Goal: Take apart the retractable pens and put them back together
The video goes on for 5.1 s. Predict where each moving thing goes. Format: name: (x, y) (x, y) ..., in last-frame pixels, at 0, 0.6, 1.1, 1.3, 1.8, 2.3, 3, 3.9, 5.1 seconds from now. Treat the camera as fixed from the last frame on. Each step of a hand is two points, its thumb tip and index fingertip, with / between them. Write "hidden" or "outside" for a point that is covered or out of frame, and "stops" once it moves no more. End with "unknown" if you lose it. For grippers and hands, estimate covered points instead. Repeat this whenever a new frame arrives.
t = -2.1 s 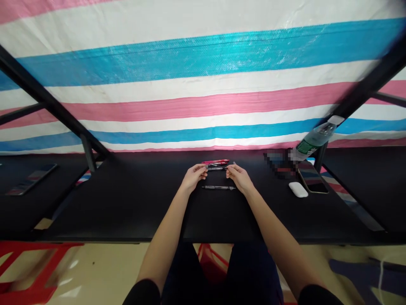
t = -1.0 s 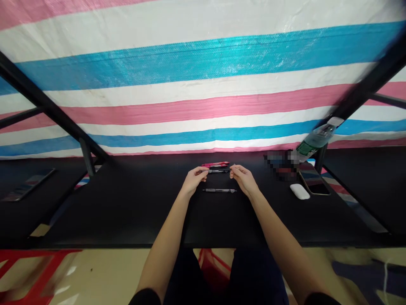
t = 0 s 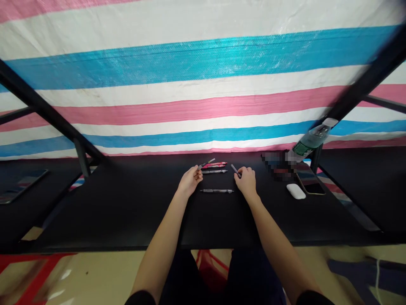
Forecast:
gray retractable pen: (206, 164) (215, 169) (214, 170) (215, 170) (216, 170) (216, 170) (218, 172) (237, 174) (228, 177)
translucent pen barrel: (235, 169) (226, 168) hidden hidden hidden hidden hidden hidden hidden
left hand: (200, 165)/(199, 170) (203, 167)/(202, 170) (204, 165)/(202, 177) (207, 168)/(205, 174) (207, 168)/(206, 169) (206, 167)/(207, 174) (210, 170)/(209, 178) (209, 169)/(210, 174) (211, 173)/(212, 176)
right hand: (236, 174)/(237, 173) (231, 166)/(228, 168) (231, 168)/(225, 167) (230, 168)/(224, 167) (232, 166)/(227, 167) (233, 167)/(228, 167) (232, 167)/(227, 166) (255, 158)/(249, 168) (243, 163)/(241, 164)

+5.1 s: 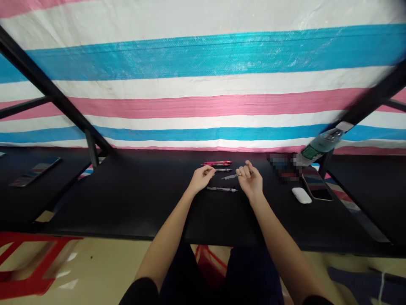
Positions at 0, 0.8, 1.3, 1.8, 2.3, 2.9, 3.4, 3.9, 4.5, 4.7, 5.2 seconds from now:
gray retractable pen: (233, 176) (224, 182) (222, 186) stops
gray retractable pen: (221, 170) (221, 170) (220, 170) (219, 171) (220, 170) (222, 169) (221, 168) (222, 169) (222, 167) (219, 166) (208, 167)
left hand: (216, 171)/(216, 173) (219, 183)/(219, 184) (207, 172)/(209, 171) (206, 174)/(208, 173) (210, 167)/(212, 169) (215, 170)/(214, 171) (215, 171)/(214, 166) (216, 170)/(214, 167) (211, 164)/(210, 174) (209, 164)/(209, 168) (208, 165)/(207, 167)
right hand: (249, 163)/(247, 163) (234, 167)/(230, 171) (234, 172)/(230, 170) (232, 173)/(229, 169) (231, 168)/(228, 170) (234, 167)/(230, 167) (235, 167)/(231, 166) (236, 167)/(233, 166) (238, 166)/(234, 166) (243, 163)/(240, 165) (244, 163)/(242, 165)

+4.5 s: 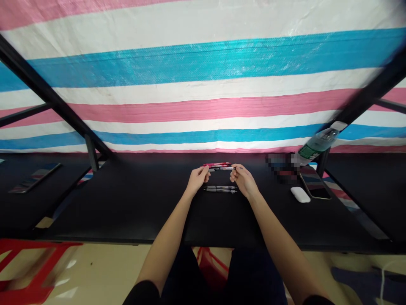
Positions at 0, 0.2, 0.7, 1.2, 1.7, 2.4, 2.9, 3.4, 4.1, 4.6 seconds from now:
gray retractable pen: (220, 169) (218, 168) (208, 168) (207, 168) (205, 165) (203, 167) (206, 165) stops
translucent pen barrel: hidden (233, 168) (233, 168) (232, 170) (231, 165) (236, 164) (234, 165) (237, 164) (241, 171) hidden
left hand: (210, 165)/(209, 176) (208, 165)/(208, 170) (207, 166)/(206, 169) (205, 166)/(204, 167) (207, 168)/(205, 166) (205, 169)/(207, 164) (208, 168)/(205, 166) (206, 167)/(208, 167) stops
right hand: (236, 167)/(233, 167) (241, 164)/(239, 166) (242, 164)/(240, 166) (240, 166)/(238, 167) (237, 167)/(235, 165) (238, 165)/(231, 164) (233, 169)/(232, 166) (237, 167)/(236, 165) (242, 174)/(242, 173) (233, 177)/(232, 176)

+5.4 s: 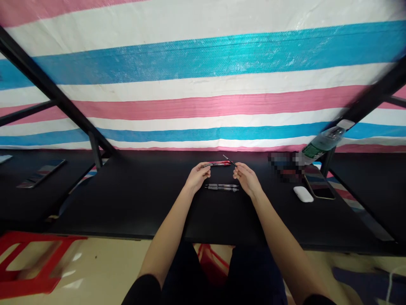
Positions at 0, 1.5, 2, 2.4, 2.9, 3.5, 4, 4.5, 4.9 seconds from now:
gray retractable pen: (212, 164) (214, 164) (215, 168) (217, 169) (213, 165) (213, 164) (213, 164) (220, 165) (220, 168)
thin pen ink refill: (230, 160) (226, 163) (224, 168) hidden hidden hidden hidden hidden hidden
translucent pen barrel: hidden hidden hidden hidden (240, 171) (236, 163) (235, 164) (231, 165) hidden
left hand: (211, 166)/(209, 165) (211, 166)/(211, 164) (211, 163)/(209, 173) (214, 166)/(211, 172) (209, 164)/(207, 165) (208, 163)/(206, 164) (207, 162)/(205, 165) (209, 163)/(207, 167) (209, 162)/(205, 173)
right hand: (238, 167)/(236, 165) (242, 162)/(235, 163) (235, 166)/(227, 166) (230, 170)/(223, 168) (240, 172)/(242, 173) (241, 165)/(239, 163) (243, 164)/(240, 162) (240, 164)/(234, 164) (237, 164)/(233, 172)

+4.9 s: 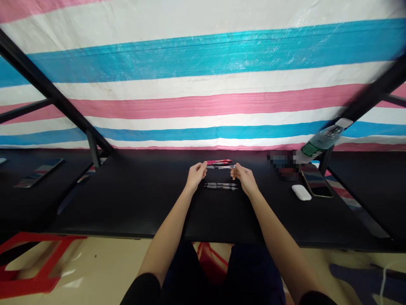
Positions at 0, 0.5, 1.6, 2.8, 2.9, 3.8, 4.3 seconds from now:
left hand: (208, 161)/(204, 172) (209, 161)/(204, 173) (213, 167)/(210, 168) (209, 163)/(210, 170) (209, 163)/(209, 173) (210, 165)/(210, 171) (212, 168)/(212, 172)

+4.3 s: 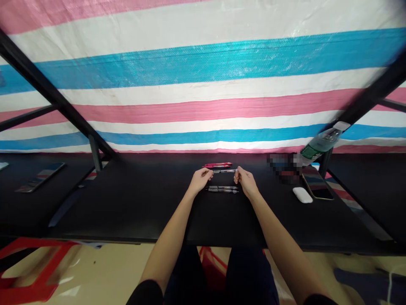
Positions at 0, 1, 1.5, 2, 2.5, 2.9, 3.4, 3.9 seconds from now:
gray retractable pen: (223, 171) (222, 172) (221, 171) (223, 169) (222, 170) (224, 173) (244, 173) (242, 173)
right hand: (238, 165)/(238, 177) (237, 168)/(233, 173) (237, 168)/(233, 169) (243, 165)/(239, 166) (238, 167)/(233, 167) (240, 164)/(234, 165) (273, 163)/(260, 173) (268, 161)/(264, 176)

